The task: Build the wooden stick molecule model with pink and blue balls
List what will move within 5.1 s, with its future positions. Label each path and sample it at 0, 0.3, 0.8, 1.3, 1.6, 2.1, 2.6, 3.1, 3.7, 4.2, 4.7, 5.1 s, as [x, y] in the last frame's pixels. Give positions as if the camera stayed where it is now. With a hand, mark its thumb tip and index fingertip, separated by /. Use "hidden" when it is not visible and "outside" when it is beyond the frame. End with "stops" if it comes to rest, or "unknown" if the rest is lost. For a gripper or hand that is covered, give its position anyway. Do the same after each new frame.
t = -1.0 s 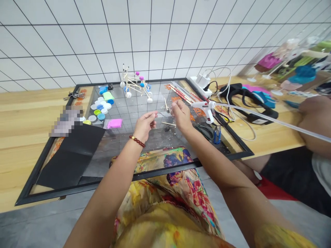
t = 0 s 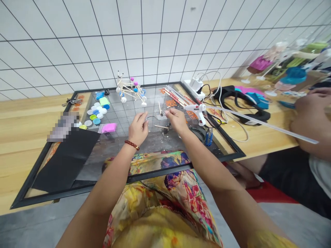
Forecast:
medium wooden stick: [162, 127] [162, 127] [162, 127] [162, 127] [162, 127] [162, 127] [160, 123] [169, 114] [143, 110] [138, 118] [141, 118] [155, 119]
left hand: [147, 121]/[148, 113] [146, 122]/[150, 116] [145, 122]/[148, 117] [147, 123]/[151, 118] [146, 123]/[150, 118] [146, 122]/[149, 118] [141, 120]/[145, 116] [152, 126]/[157, 122] [145, 117]/[146, 115] [137, 113]/[135, 113] [133, 112]/[135, 117] [151, 126]/[154, 128]
right hand: [164, 112]/[169, 118] [179, 128]/[187, 134] [194, 112]/[191, 115] [195, 123]/[194, 126] [207, 155]/[202, 156] unknown

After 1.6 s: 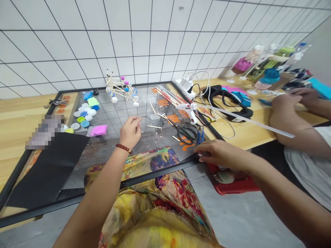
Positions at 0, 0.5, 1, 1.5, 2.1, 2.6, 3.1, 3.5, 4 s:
medium wooden stick: [155, 127] [155, 127] [154, 124] [162, 114] [136, 111] [131, 120] [133, 119] [148, 120] [145, 120]
left hand: [139, 124]/[143, 119] [139, 123]/[142, 119] [134, 122]/[138, 117] [145, 127]/[150, 122] [138, 118]/[139, 116] [129, 114]/[127, 115] [125, 114]/[127, 119] [144, 128]/[147, 129] [141, 123]/[143, 127]

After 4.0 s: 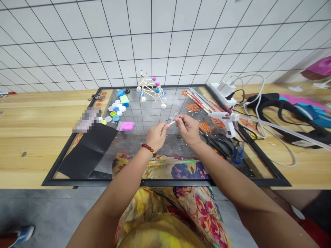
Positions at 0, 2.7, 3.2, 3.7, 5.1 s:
wooden stick frame with blue and white caps: [155, 96] [165, 105] [162, 107] [163, 108] [164, 105]
medium wooden stick: [172, 123] hidden [145, 113] [144, 113] hidden
right hand: [175, 119]/[173, 122] [165, 110]/[166, 110] [166, 111]/[164, 112] [168, 114]/[167, 112] [167, 116]/[170, 109]

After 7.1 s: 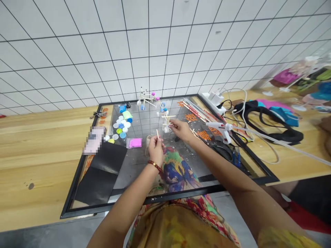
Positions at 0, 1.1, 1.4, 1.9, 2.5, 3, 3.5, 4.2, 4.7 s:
wooden stick frame with blue and white caps: [167, 119] [147, 119] stops
medium wooden stick: [158, 135] [159, 137] [159, 137] [164, 135] [170, 135] [171, 136] [163, 132] [159, 132] [165, 132]
short wooden stick: hidden hidden hidden hidden hidden hidden hidden [199, 134] [187, 129]
left hand: [161, 137]/[161, 137] [162, 137]/[161, 137] [162, 137]/[162, 137] [164, 137]/[166, 139] [166, 138]/[167, 140] [164, 135]/[167, 145] [165, 135]/[167, 139] [164, 134]/[163, 137] [166, 136]/[167, 137]
right hand: [170, 126]/[168, 123] [157, 125]/[152, 120] [164, 115]/[159, 114] [166, 132]/[164, 131] [176, 126]/[176, 129] [179, 125]/[182, 133] [185, 128]/[184, 130] [199, 136]/[200, 137] [189, 135]/[188, 133]

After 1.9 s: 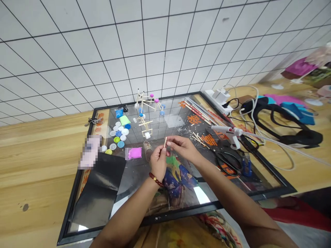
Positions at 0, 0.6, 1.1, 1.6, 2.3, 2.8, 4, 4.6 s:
medium wooden stick: [165, 143] [172, 143] [173, 144] [164, 141] [159, 140] [166, 140] [178, 153] [177, 152]
short wooden stick: hidden hidden hidden hidden [203, 140] [190, 137] [181, 152] [179, 152]
left hand: [166, 147]/[168, 149] [168, 148]/[169, 149] [165, 146]/[169, 155] [167, 146]/[169, 148] [166, 145]/[164, 146] [168, 146]/[169, 146] [177, 156]/[182, 156] [176, 154]/[179, 155]
right hand: [168, 143]/[165, 141] [178, 136]/[179, 137] [181, 134]/[185, 141] [188, 136]/[187, 137] [204, 143]/[204, 143] [194, 145]/[192, 141] [178, 153]/[177, 152] [175, 158]/[174, 155]

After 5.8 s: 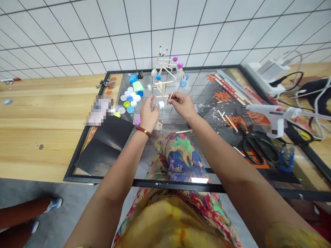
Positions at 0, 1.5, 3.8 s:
short wooden stick: [170, 97] [176, 117] [190, 119]
left hand: [156, 105]/[155, 95] [182, 115]/[181, 119] [174, 117]/[174, 112]
right hand: [169, 101]/[168, 101] [180, 122]/[176, 122] [200, 120]/[197, 125]

